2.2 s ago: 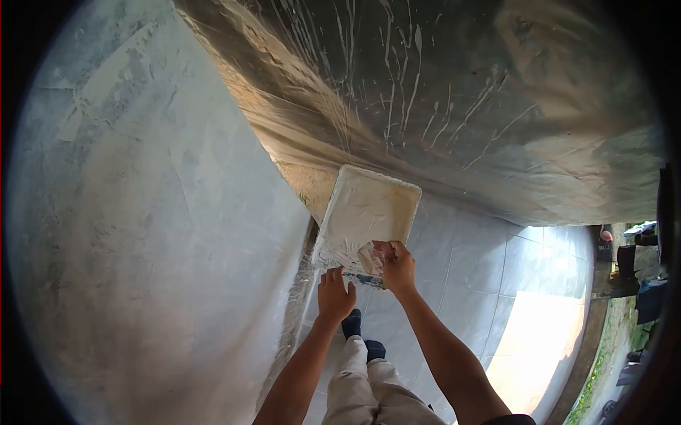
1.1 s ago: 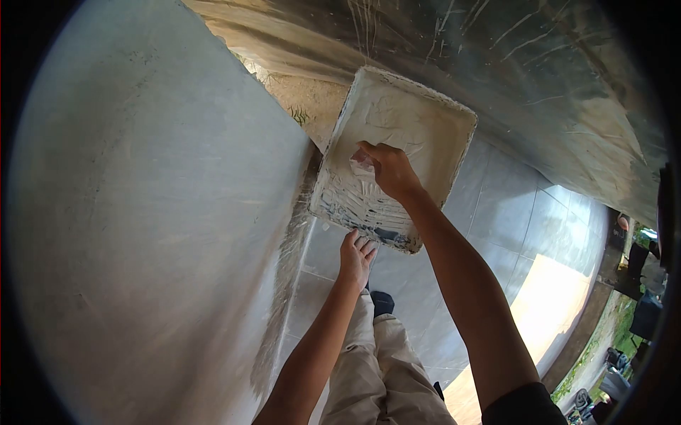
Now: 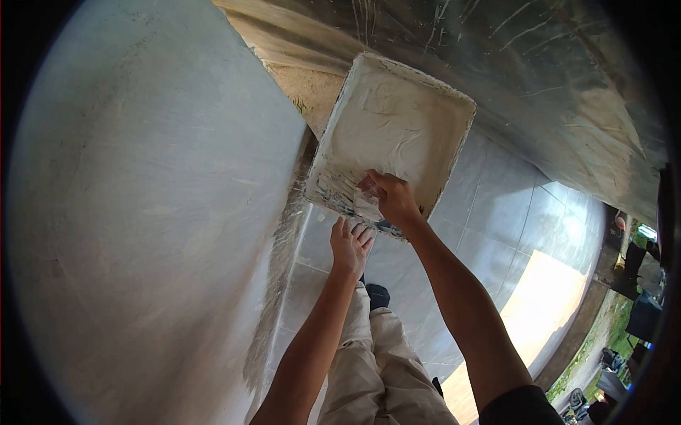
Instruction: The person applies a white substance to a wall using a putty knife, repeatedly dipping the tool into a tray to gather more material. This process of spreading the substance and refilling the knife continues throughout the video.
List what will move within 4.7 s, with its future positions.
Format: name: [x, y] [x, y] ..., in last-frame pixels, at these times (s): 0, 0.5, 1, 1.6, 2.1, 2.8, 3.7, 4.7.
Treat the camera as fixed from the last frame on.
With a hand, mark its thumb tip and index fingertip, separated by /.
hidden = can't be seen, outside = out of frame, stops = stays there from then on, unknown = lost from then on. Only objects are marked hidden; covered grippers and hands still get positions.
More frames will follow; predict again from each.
red plaster-smeared scraper card: [367, 195] [372, 205] [409, 186] hidden hidden hidden hidden hidden
left hand: [338, 215]/[348, 220] [337, 218]/[349, 220] [318, 231]/[337, 212] unknown
right hand: [381, 188]/[368, 170] [383, 193]/[371, 175] [431, 177]/[420, 163] unknown

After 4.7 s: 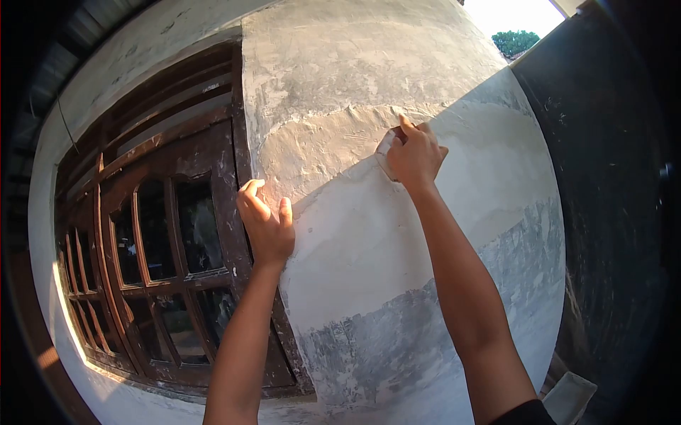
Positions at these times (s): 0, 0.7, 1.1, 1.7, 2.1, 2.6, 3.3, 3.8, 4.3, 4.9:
red plaster-smeared scraper card: [390, 151] [361, 152] [365, 152] [357, 171] [391, 153] [345, 168] [373, 171] [408, 153] [418, 176] [501, 227]
left hand: [283, 201]/[260, 182] [283, 200]/[261, 184] [285, 200]/[264, 183] [287, 203]/[265, 183] [288, 203]/[266, 183] [292, 203]/[267, 183] [290, 205]/[268, 184] [293, 205]/[268, 183] [295, 204]/[272, 180] [470, 258]/[473, 237]
right hand: [391, 140]/[391, 119] [369, 140]/[372, 116] [370, 143]/[373, 120] [369, 155]/[370, 135] [388, 147]/[394, 126] [364, 152]/[370, 128] [387, 158]/[394, 137] [408, 144]/[418, 130] [433, 166]/[441, 147] [514, 220]/[510, 198]

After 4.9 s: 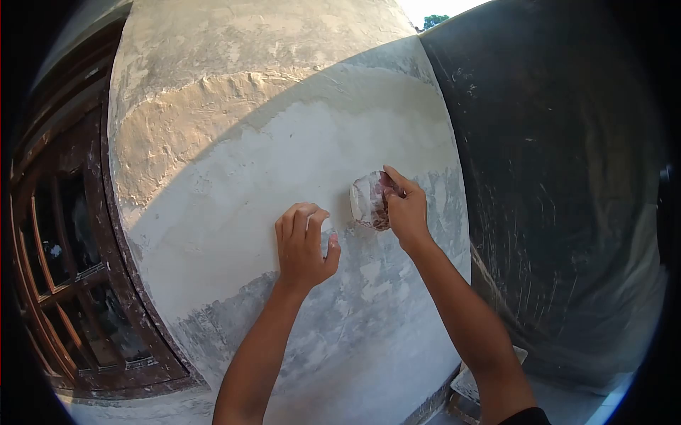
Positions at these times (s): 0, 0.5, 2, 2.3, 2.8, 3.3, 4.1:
red plaster-smeared scraper card: [373, 200] [478, 244] [495, 374] [489, 365] [481, 364] [479, 374] [474, 366]
left hand: [329, 237]/[327, 213] [457, 254]/[459, 235] [469, 392]/[464, 379] [465, 384]/[460, 394] [466, 383]/[461, 393] [462, 384]/[460, 392] [459, 382]/[456, 391]
right hand: [389, 192]/[386, 168] [488, 237]/[485, 223] [501, 373]/[500, 370] [493, 367]/[491, 361] [485, 366]/[482, 358] [482, 376]/[480, 368] [480, 366]/[476, 359]

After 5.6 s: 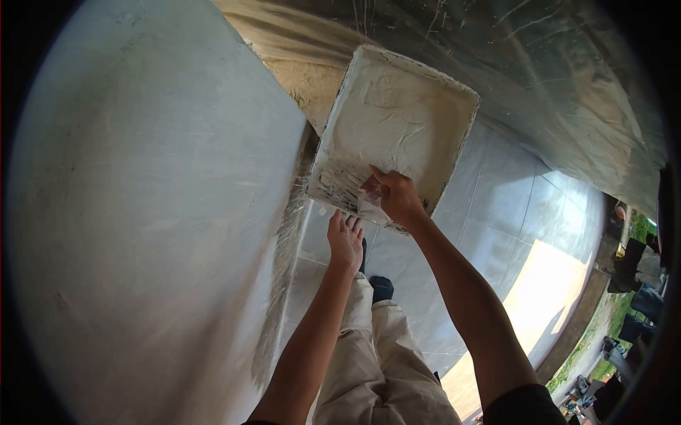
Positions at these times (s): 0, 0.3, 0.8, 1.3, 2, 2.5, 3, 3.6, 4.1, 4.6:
red plaster-smeared scraper card: [371, 199] [395, 203] [564, 241] hidden hidden hidden hidden hidden hidden hidden
left hand: [335, 210]/[344, 207] [333, 224]/[338, 219] [311, 344]/[360, 181] unknown
right hand: [385, 188]/[372, 165] [412, 189]/[404, 171] [596, 249]/[599, 196] unknown

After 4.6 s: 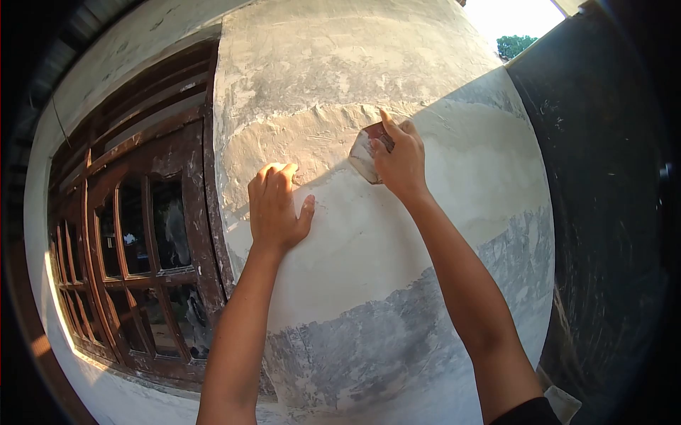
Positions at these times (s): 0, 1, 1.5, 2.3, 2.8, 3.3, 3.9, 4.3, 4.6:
red plaster-smeared scraper card: [368, 152] [392, 152] [399, 148] [376, 156] [420, 156] [470, 206] [556, 277] [579, 333] [570, 378]
right hand: [390, 137]/[401, 110] [400, 147]/[414, 123] [396, 143]/[412, 120] [390, 146]/[406, 124] [431, 149]/[450, 133] [487, 197]/[483, 192] [567, 270]/[564, 266] [587, 330]/[585, 327] [577, 377]/[578, 372]

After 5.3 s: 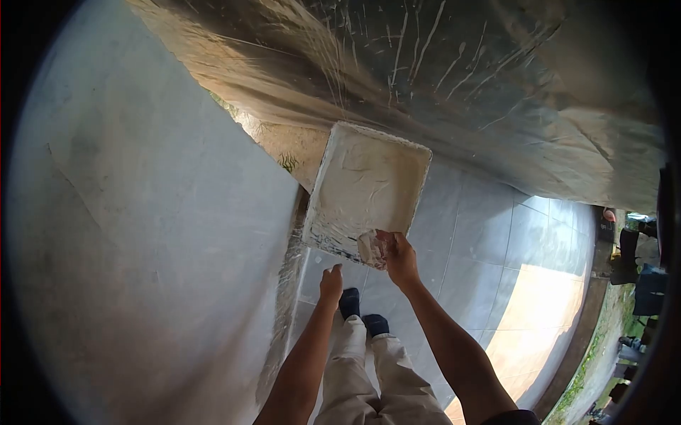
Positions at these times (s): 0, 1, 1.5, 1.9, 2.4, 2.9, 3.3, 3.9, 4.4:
red plaster-smeared scraper card: [373, 248] [340, 195] [332, 195] [322, 192] [331, 220] [364, 201] [361, 200] [349, 229] [347, 240]
left hand: [339, 263]/[333, 266] [324, 246]/[332, 256] [318, 246]/[325, 251] unknown
right hand: [389, 239]/[386, 232] [350, 193]/[336, 181] [343, 195]/[326, 182] [332, 190]/[316, 182] [342, 217]/[326, 206] [377, 199]/[364, 184] [372, 196]/[359, 185] [360, 227]/[346, 212] [358, 235]/[342, 218]

